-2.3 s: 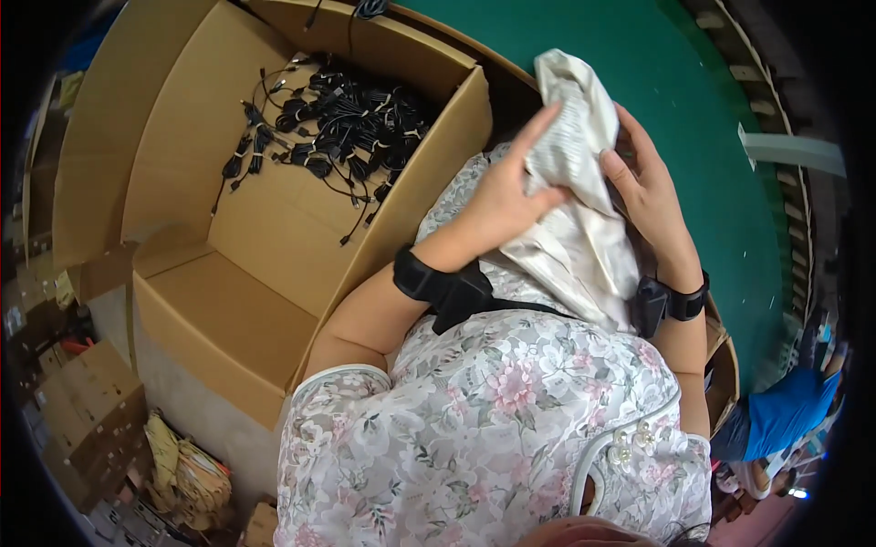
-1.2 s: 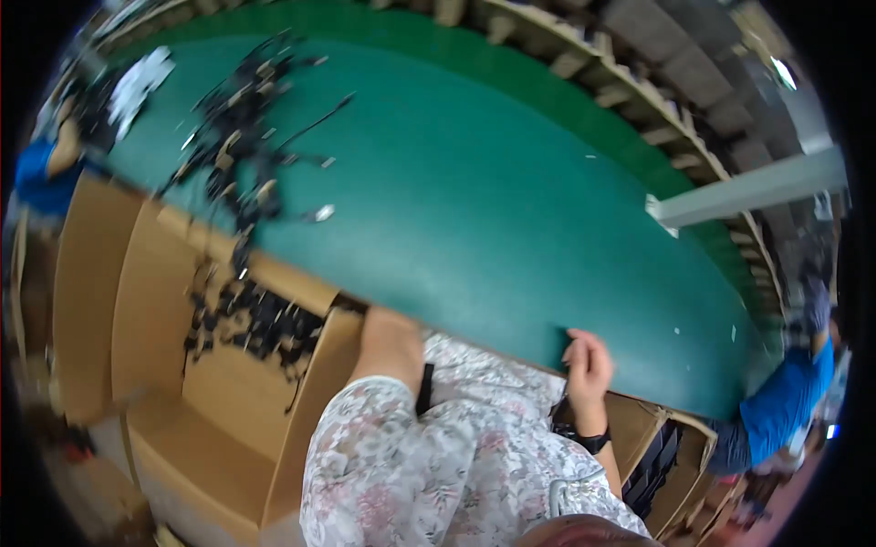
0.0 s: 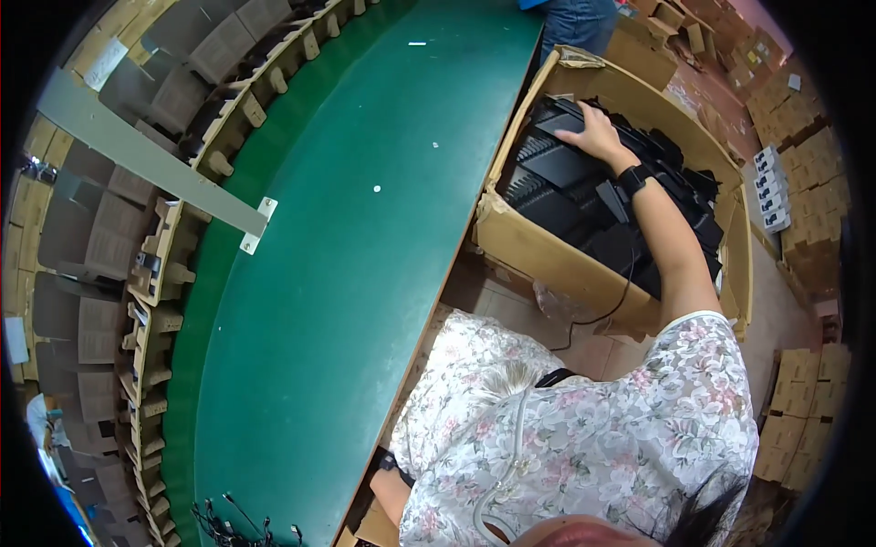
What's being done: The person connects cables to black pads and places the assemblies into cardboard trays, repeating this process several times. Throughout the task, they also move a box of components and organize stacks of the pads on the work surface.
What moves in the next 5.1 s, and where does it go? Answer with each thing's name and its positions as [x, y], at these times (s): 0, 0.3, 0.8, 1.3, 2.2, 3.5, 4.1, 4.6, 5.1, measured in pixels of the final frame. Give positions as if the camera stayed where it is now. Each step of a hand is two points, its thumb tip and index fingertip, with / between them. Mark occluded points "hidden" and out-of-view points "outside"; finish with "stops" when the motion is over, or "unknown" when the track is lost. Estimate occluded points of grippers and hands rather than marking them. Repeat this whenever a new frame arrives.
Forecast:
stack of black pads: [564, 126] [558, 130] [580, 135] [604, 114] [300, 406] [294, 486] stops
black pad: hidden hidden hidden hidden hidden [229, 331] [239, 299] [298, 288] [236, 282]
left hand: [410, 386]/[409, 378] [397, 429]/[392, 423] [431, 434]/[431, 419] [398, 348]/[384, 326] [330, 336]/[291, 319] [228, 353]/[219, 354] [235, 319]/[225, 319] [288, 304]/[276, 307] [267, 322]/[272, 304]
right hand: [562, 131]/[575, 106] [560, 142]/[566, 113] [584, 142]/[583, 119] [606, 103]/[598, 69] [315, 303]/[299, 276] [259, 183]/[242, 185] [282, 144]/[263, 144] [300, 250]/[256, 238] [253, 262]/[240, 252]

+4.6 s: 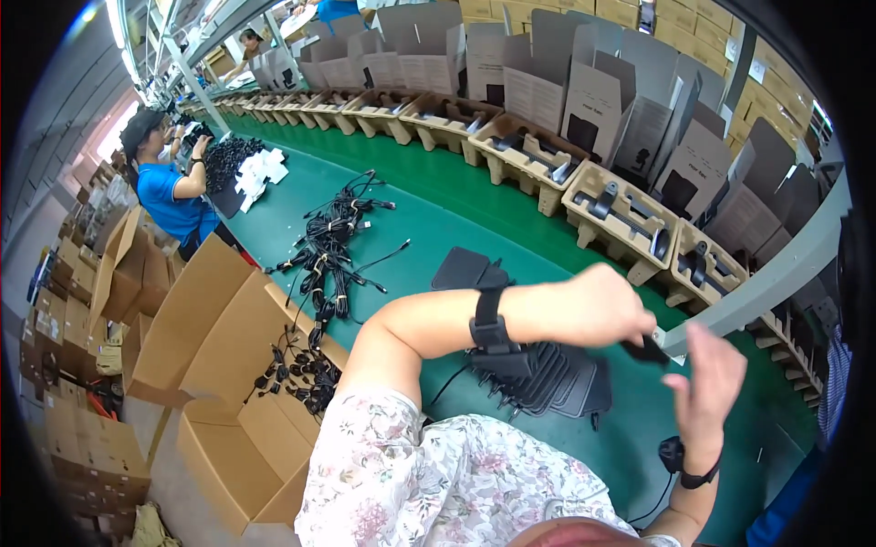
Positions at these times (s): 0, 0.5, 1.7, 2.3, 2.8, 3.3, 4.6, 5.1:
black pad: [646, 349] [663, 296] hidden hidden hidden hidden [712, 256] hidden
bundled black cable: hidden hidden hidden hidden hidden [439, 225] [696, 313] [704, 261]
left hand: [634, 336]/[632, 324] [635, 320]/[639, 322] [440, 273]/[449, 263] [435, 268]/[437, 255] [392, 227]/[366, 202] [427, 238]/[429, 227] [544, 310]/[553, 298] [456, 309]/[466, 298]
right hand: [686, 364]/[705, 330] [680, 317]/[679, 299] [728, 251]/[729, 254] [748, 286]/[751, 286] [693, 321]/[692, 311] [628, 318]/[627, 305] [692, 329]/[703, 309] [711, 262]/[718, 248]

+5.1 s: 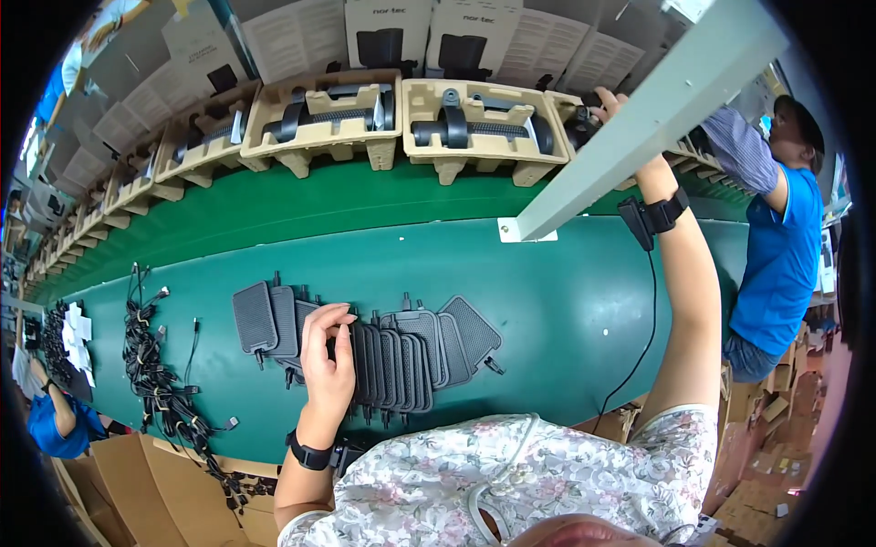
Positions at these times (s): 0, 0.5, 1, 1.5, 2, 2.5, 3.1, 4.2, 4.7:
bundled black cable: [589, 116] [575, 103] hidden hidden hidden hidden hidden hidden hidden
black pad: [255, 316] [255, 316] [261, 321] [226, 322] [358, 151] [540, 83] [548, 93] [542, 117] [542, 117]
bundled black cable: hidden hidden hidden hidden hidden hidden hidden [194, 246] [406, 240]
left hand: [342, 326]/[343, 309] [342, 345]/[345, 330] [263, 321]/[237, 305] [235, 335]/[215, 317] [327, 151]/[336, 131] [411, 99]/[402, 85] [122, 372]/[115, 374] [214, 253]/[204, 247] [409, 270]/[406, 228]
right hand: [597, 115]/[601, 97] [573, 107]/[587, 101] [609, 95]/[615, 100] [590, 117]/[584, 111] [533, 93]/[523, 84] [546, 83]/[548, 85] [577, 94]/[571, 74] [586, 87]/[590, 77] [476, 244]/[464, 217]

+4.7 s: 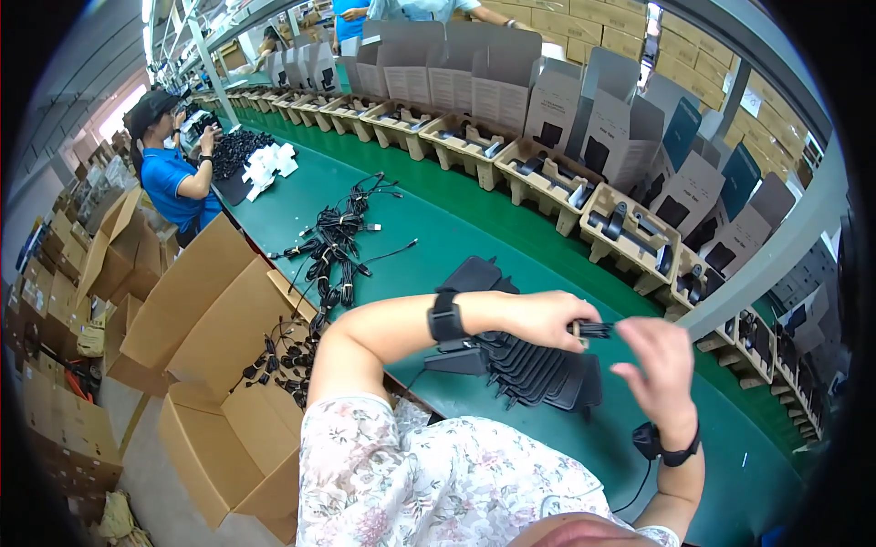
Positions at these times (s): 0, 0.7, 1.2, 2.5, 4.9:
bundled black cable: [590, 330] [604, 313] [582, 387] hidden hidden
black pad: [472, 278] [472, 278] [472, 278] [472, 278] [638, 213]
left hand: [579, 348]/[594, 324] [592, 308]/[606, 318] [580, 374]/[585, 371] [389, 249]/[386, 240] [372, 241]/[378, 219]
right hand: [638, 349]/[646, 323] [595, 351]/[609, 348] [588, 408]/[599, 368] [702, 271]/[710, 270] [661, 258]/[671, 268]

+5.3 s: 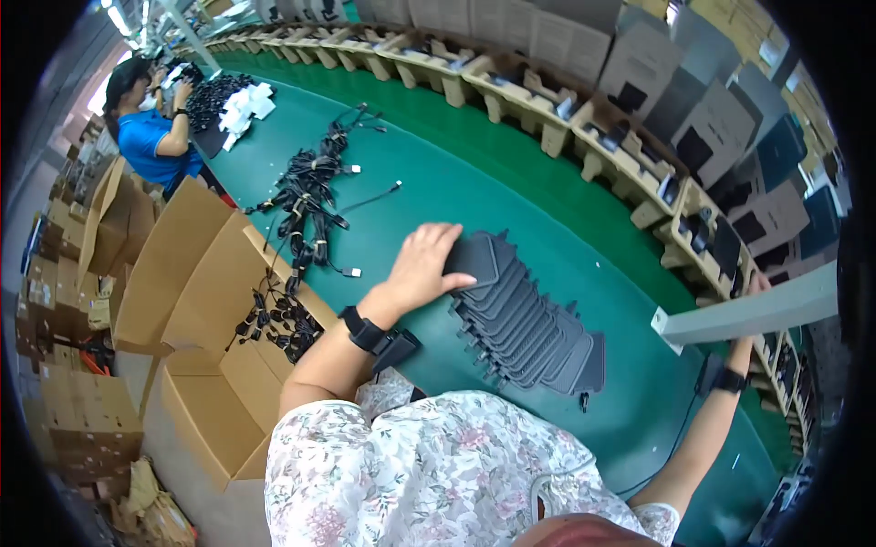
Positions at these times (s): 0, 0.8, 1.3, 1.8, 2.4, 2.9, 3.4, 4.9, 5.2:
black pad: [472, 260] [541, 281] [586, 203] [680, 174] [651, 158] stops
bundled black cable: hidden hidden hidden hidden hidden [494, 219] [550, 218] hidden hidden
left hand: [468, 275]/[455, 223] [536, 248]/[544, 249] [492, 244]/[486, 208] [362, 238]/[355, 218] [327, 167]/[325, 164] [471, 219]/[467, 203] [533, 225]/[554, 224] [475, 249]/[477, 226] [446, 224]/[444, 199]
right hand: [749, 278]/[757, 271] [531, 321]/[547, 267] [604, 211]/[612, 211] [688, 156]/[694, 166] [655, 205]/[659, 191] [558, 236]/[553, 213] [552, 254]/[572, 237] [694, 196]/[702, 200] [712, 213]/[713, 206]

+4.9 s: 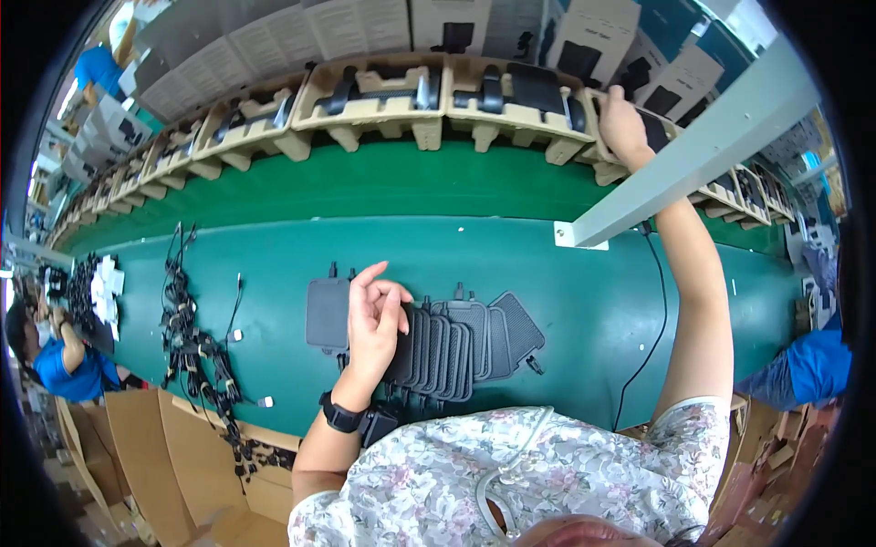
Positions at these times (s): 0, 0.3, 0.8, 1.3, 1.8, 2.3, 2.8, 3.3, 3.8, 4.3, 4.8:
black pad: [330, 312] [330, 312] [340, 302] [306, 320] [418, 333] [452, 41] [485, 50] [491, 63] [486, 72] stops
bundled black cable: hidden hidden hidden hidden hidden hidden [184, 267] [208, 235] [239, 207] [342, 221] [442, 130]
left hand: [395, 291]/[384, 264] [349, 284]/[333, 259] [368, 310]/[336, 273] [332, 320]/[331, 290] [432, 343]/[449, 336] [250, 356]/[228, 343] [188, 290]/[180, 282] [213, 229]/[196, 240] [250, 218]/[231, 194] [346, 259]/[334, 232] [322, 272]/[284, 243]
right hand: [600, 101]/[610, 101] [626, 109]/[624, 101] [646, 139]/[642, 124] [642, 142]/[640, 121] [468, 292]/[458, 251] [474, 45]/[482, 48] [511, 56]/[524, 46] [526, 69]/[530, 66] [467, 86]/[466, 70] [352, 261]/[338, 240] [447, 157]/[444, 150]

